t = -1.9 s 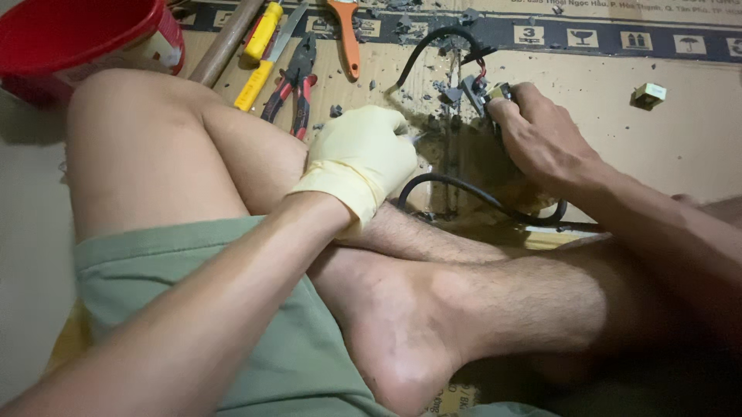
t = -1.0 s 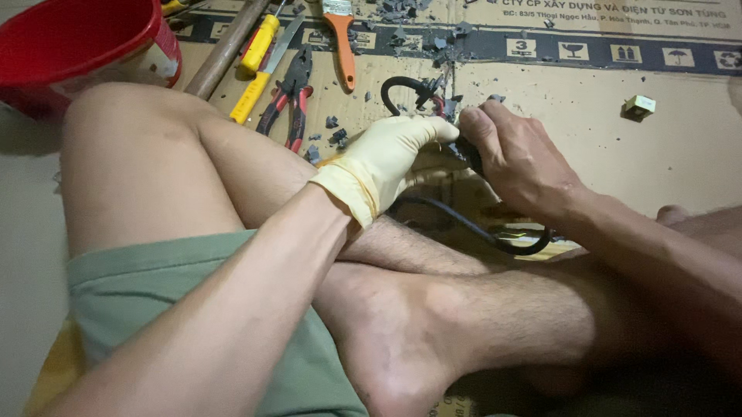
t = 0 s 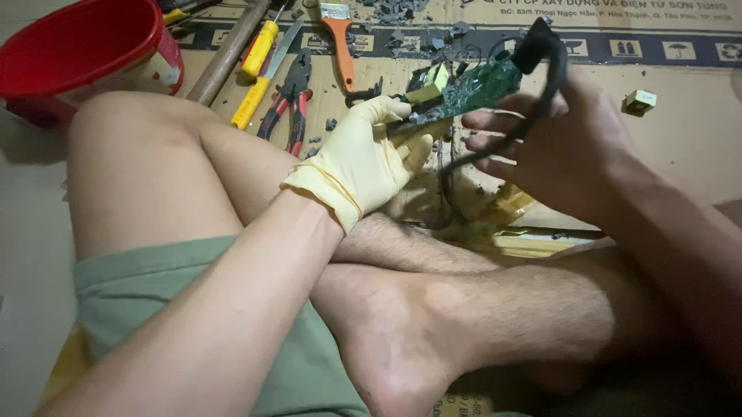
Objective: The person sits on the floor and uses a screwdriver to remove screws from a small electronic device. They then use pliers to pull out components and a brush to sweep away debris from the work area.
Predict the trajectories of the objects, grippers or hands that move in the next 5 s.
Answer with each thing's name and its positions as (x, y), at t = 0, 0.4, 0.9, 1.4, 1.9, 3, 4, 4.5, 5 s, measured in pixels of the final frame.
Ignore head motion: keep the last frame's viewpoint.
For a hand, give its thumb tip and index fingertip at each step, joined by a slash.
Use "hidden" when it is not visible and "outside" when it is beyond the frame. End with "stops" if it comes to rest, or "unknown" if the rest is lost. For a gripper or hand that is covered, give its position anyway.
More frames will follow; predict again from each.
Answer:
green circuit board with black cables: (466, 93) (467, 107) (458, 101) (460, 93) (454, 103) (525, 130) (495, 141) (508, 133) (502, 135)
left hand: (408, 107)/(418, 98) (412, 121)/(427, 108) (412, 123)/(431, 110) (404, 116)/(413, 109) (405, 127)/(419, 115) (364, 156)/(356, 145) (469, 180)/(464, 177) (487, 164)/(486, 169) (482, 178)/(479, 186)
right hand: (545, 66)/(506, 104) (572, 42)/(519, 83) (479, 101)/(501, 101) (572, 15)/(545, 54) (491, 74)/(555, 26) (523, 45)/(525, 83) (561, 80)/(504, 101) (567, 89)/(514, 102) (574, 89)/(505, 100)

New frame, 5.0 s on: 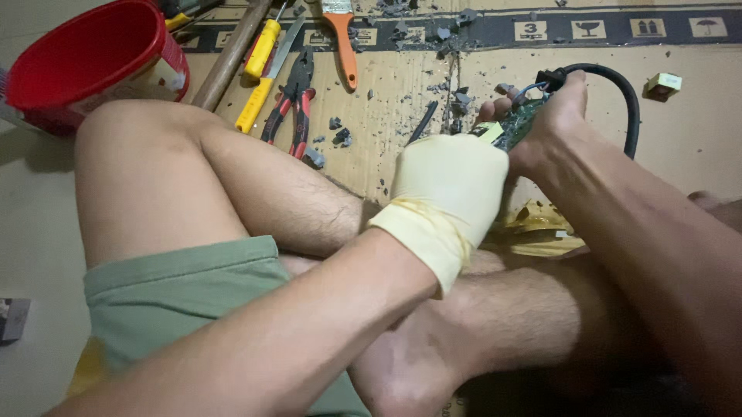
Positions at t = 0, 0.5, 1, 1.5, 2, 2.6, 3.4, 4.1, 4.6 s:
green circuit board with black cables: (510, 127) (514, 103) (508, 105) (478, 115) (475, 120) (454, 173) (448, 169) (441, 175) (468, 172)
screwdriver with amber handle: hidden (484, 141) (474, 146) (434, 124) (416, 126) (409, 162) hidden hidden hidden
left hand: (488, 174)/(485, 182) (473, 167)/(466, 154) (470, 159)/(469, 179) (408, 134)/(411, 169) (403, 119)/(398, 145) (393, 184)/(395, 183) (414, 178)/(404, 171) (390, 183)/(398, 174) (437, 192)/(438, 193)
right hand: (586, 75)/(512, 90) (600, 16)/(532, 52) (564, 33)/(518, 53) (538, 24)/(535, 70) (437, 137)/(502, 112) (445, 211)/(444, 137) (443, 170)/(444, 144) (436, 182)/(442, 150) (461, 175)/(440, 149)

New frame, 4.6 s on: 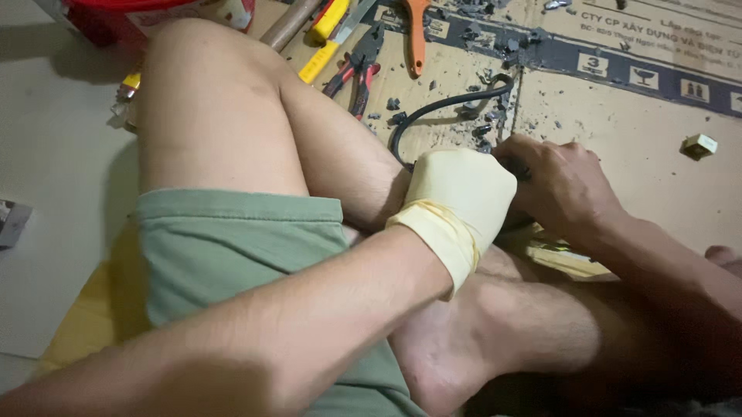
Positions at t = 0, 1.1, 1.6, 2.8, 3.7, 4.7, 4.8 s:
green circuit board with black cables: (518, 180) (500, 178) (507, 168) (532, 170) stops
screwdriver with amber handle: hidden hidden (486, 134) (515, 152) (514, 144) hidden hidden
left hand: (489, 191)/(487, 193) (464, 151)/(459, 164) (479, 145)/(466, 155) (500, 152)/(493, 165) (499, 142)/(495, 157) (522, 166)/(515, 176) (506, 159)/(499, 166)
right hand: (511, 181)/(495, 152) (524, 182)/(501, 143) (525, 162)/(536, 148) (542, 164)/(545, 132) (545, 163)/(546, 133) (549, 158)/(547, 126) (543, 159)/(543, 129)

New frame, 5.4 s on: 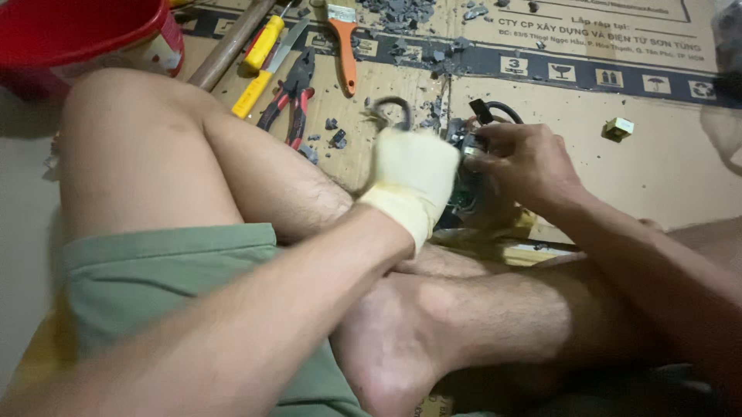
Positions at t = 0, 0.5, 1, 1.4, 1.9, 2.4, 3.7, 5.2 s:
left hand: (434, 157)/(439, 167) (445, 158)/(437, 171) (443, 159)/(442, 166) (456, 167)/(448, 183) (453, 184)/(443, 177) (436, 173)/(435, 173) (438, 181)/(433, 189) (456, 183)/(446, 191)

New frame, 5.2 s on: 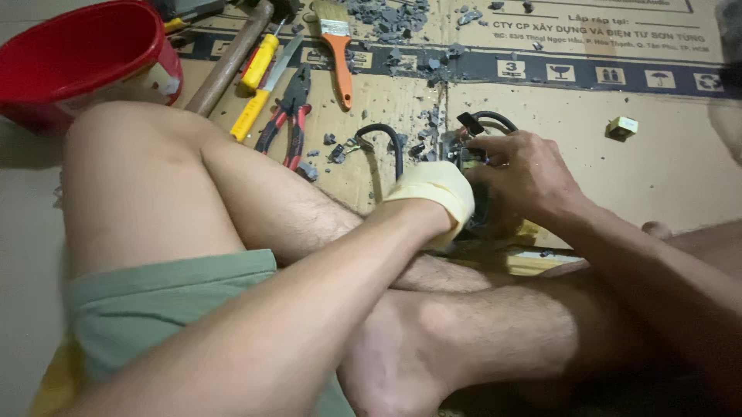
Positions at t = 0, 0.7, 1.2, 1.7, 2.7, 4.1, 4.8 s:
screwdriver with amber handle: hidden (452, 167) (455, 159) (459, 151) (457, 152) (450, 154) (456, 151)
left hand: (456, 189)/(448, 196) (450, 181)/(442, 188) (446, 192)/(443, 186) (450, 181)/(448, 191) (433, 183)/(435, 174) (439, 183)/(429, 188) (425, 151)/(427, 163)

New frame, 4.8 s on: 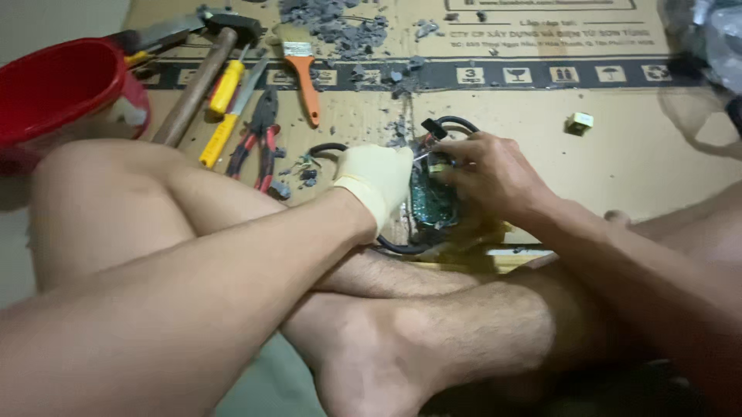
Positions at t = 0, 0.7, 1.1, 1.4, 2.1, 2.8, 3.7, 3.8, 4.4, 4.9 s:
green circuit board with black cables: (436, 189) (439, 159) (434, 168) (458, 168) (458, 168) (458, 168) (458, 168) (458, 168) (454, 165) (450, 164)
screwdriver with amber handle: (417, 158) (334, 173) (334, 173) (334, 173) (334, 173) (334, 173) (334, 173) (334, 173) (334, 173) hidden
red and black pliers: (260, 131) (262, 130) (273, 119) (339, 73) (442, 128) (450, 110) (465, 76) (489, 52) (462, 79) (441, 100)
left hand: (393, 159)/(396, 170) (236, 144)/(230, 139) (266, 133)/(249, 125) (322, 115)/(314, 117) (412, 136)/(422, 135) (429, 93)/(435, 86) (475, 78)/(459, 93) (487, 82)/(468, 94) (502, 102)/(482, 115) (420, 139)/(401, 137)
right hand: (435, 170)/(433, 144) (437, 156)/(445, 126) (437, 145)/(437, 139) (346, 156)/(371, 124) (498, 39)/(497, 63) outside/(473, 40) outside/(476, 30) outside/(474, 32) (549, 6)/(521, 46) (458, 173)/(469, 162)

